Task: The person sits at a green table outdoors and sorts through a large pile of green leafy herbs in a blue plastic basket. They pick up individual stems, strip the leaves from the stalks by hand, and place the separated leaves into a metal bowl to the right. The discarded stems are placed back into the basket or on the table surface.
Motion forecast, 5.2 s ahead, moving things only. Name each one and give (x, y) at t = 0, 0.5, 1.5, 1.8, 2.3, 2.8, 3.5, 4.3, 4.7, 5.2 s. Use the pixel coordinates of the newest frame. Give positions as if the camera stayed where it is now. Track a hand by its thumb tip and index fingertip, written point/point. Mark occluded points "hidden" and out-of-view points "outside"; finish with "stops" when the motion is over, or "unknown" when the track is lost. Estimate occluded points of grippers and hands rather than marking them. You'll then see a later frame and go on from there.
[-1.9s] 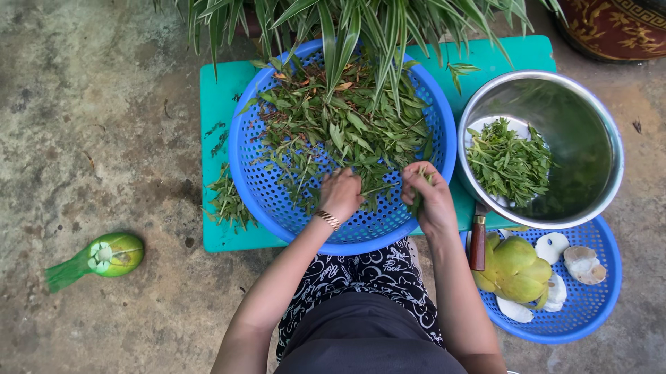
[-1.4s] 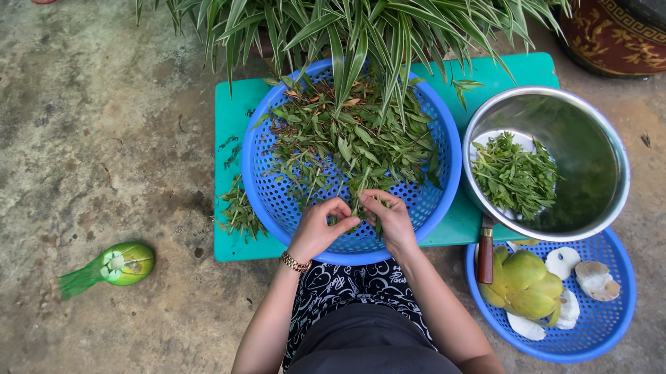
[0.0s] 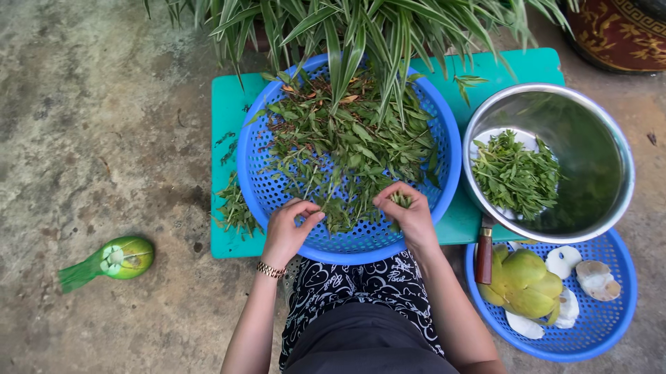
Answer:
bunch of picked herb leaves: (400, 203) (380, 205) (395, 205) (377, 202) (411, 197) (413, 199) (415, 200) (417, 202) (421, 204) (413, 210)
leafy herb sprig: hidden hidden hidden hidden (356, 196) (343, 202) hidden hidden hidden hidden
left hand: (323, 215)/(317, 211) (314, 227)/(311, 223) (332, 216)/(334, 218) (341, 205)/(335, 201) (348, 202)/(337, 196) (315, 219)/(311, 213) (308, 216)/(309, 213) (364, 212)/(348, 209) (379, 197)/(362, 192) (319, 188)/(320, 182)
right hand: (377, 202)/(380, 200) (358, 204)/(359, 197) (375, 203)/(374, 201) (356, 207)/(357, 192) (413, 167)/(406, 180) (393, 188)/(390, 185) (360, 213)/(353, 203) (421, 176)/(412, 178) (425, 179)/(416, 181) (411, 187)/(403, 187)

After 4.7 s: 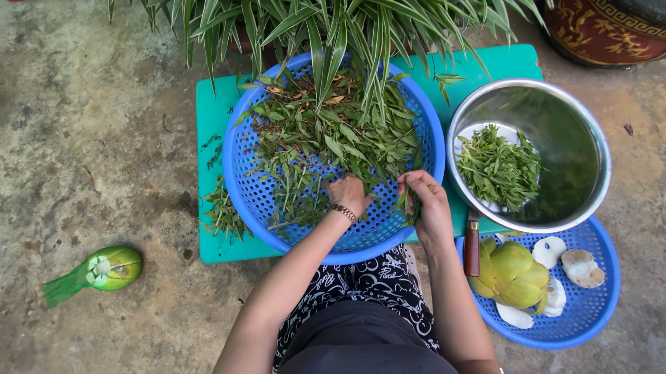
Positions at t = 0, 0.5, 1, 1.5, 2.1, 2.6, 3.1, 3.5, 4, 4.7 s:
bunch of picked herb leaves: (409, 203) (401, 208) (399, 208) (349, 218) (376, 194) (381, 208) (370, 203) (361, 198) (369, 211) (323, 207)
left hand: (369, 198)/(353, 193) (308, 191)/(309, 185) (312, 219)/(305, 213) (321, 221)/(311, 214) (286, 203)/(280, 204) (304, 200)/(307, 199) (315, 203)/(308, 202) (292, 198)/(293, 198) (295, 209)/(298, 206) (297, 207)/(297, 200)
right hand: (411, 178)/(403, 180) (398, 186)/(390, 186) (384, 190)/(383, 192) (331, 217)/(327, 207) (369, 184)/(364, 185) (368, 188)/(369, 192) (327, 211)/(320, 199) (347, 185)/(341, 186) (358, 187)/(353, 189) (315, 208)/(311, 199)

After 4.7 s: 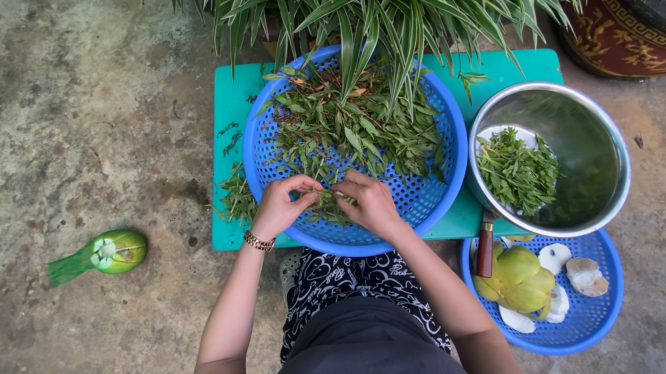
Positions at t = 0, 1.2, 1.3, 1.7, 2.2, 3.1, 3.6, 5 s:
bunch of picked herb leaves: (347, 198) (366, 201) (363, 193) (376, 184) (360, 205) (543, 147) hidden hidden
left hand: (319, 196)/(320, 190) (316, 190)/(315, 176) (323, 196)/(322, 189) (331, 223)/(330, 217) (339, 206)/(332, 202) (320, 182)/(319, 175) (334, 222)/(341, 205) (323, 213)/(322, 205)
right hand: (338, 199)/(335, 189) (361, 216)/(361, 210) (356, 206)/(357, 198) (366, 193)/(364, 187) (349, 209)/(348, 205) (534, 152)/(548, 134) (415, 191)/(413, 182) (410, 176)/(404, 168)

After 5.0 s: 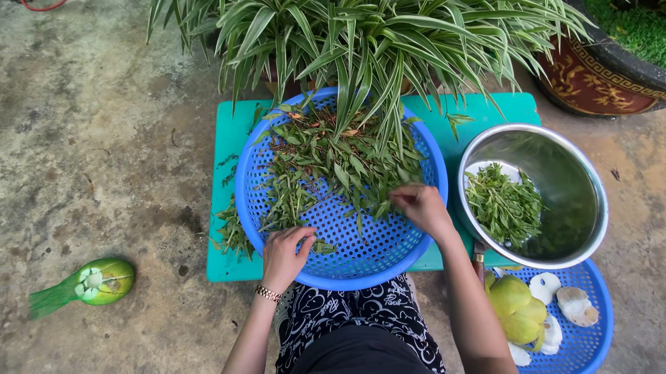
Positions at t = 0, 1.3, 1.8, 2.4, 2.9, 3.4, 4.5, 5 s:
small bunch of herb leaves: hidden (372, 218) (376, 227) (382, 212) hidden hidden (402, 212) (394, 232)
left hand: (314, 238)/(313, 230) (353, 229)/(351, 219) (332, 233)/(336, 229) (338, 236)/(340, 232) (318, 236)/(325, 230) (324, 240)/(326, 237) (300, 241)/(302, 239) (265, 143)/(259, 136)
right hand: (397, 201)/(391, 194) (370, 224)/(365, 222) (366, 230)/(364, 219) (371, 216)/(373, 215) (381, 226)/(372, 215) (382, 213)/(379, 208) (401, 201)/(401, 202) (387, 218)/(380, 214)

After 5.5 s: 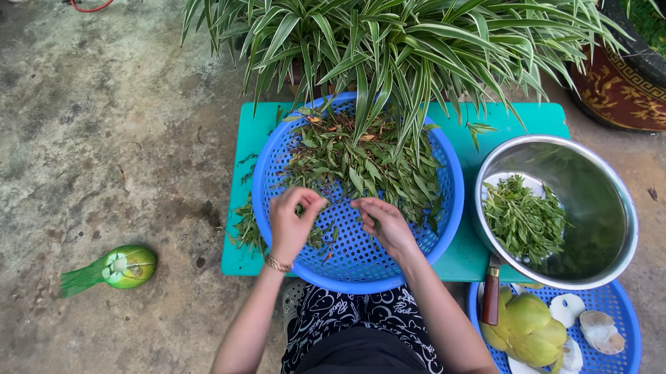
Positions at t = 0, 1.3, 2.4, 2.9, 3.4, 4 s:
small bunch of herb leaves: (376, 223) (383, 222) (392, 231) (425, 211) (396, 208) (410, 196)
left hand: (325, 200)/(316, 203) (337, 230)/(334, 230) (312, 178)/(313, 164) (341, 197)/(335, 190) (346, 212)/(343, 208) (338, 217)/(334, 214)
right hand: (364, 205)/(353, 205) (369, 221)/(366, 225) (390, 214)/(385, 221) (399, 204)/(399, 198) (384, 205)/(385, 201) (397, 190)/(393, 189)

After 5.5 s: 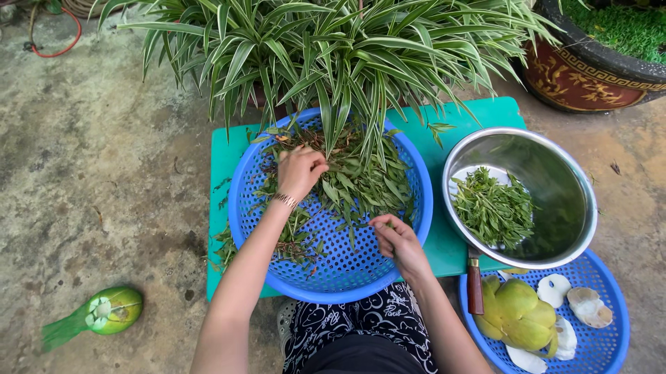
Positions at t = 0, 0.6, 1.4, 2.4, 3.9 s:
small bunch of herb leaves: (390, 229) (364, 232) (363, 231) (352, 236) (382, 233)
left hand: (327, 168)/(321, 167) (306, 244)/(301, 242) (308, 249)/(301, 250) (311, 253)/(313, 253) (307, 160)/(310, 156)
right hand: (378, 224)/(372, 225) (354, 235)/(351, 219) (345, 232)/(342, 225) (349, 238)/(341, 234) (372, 225)/(366, 224)

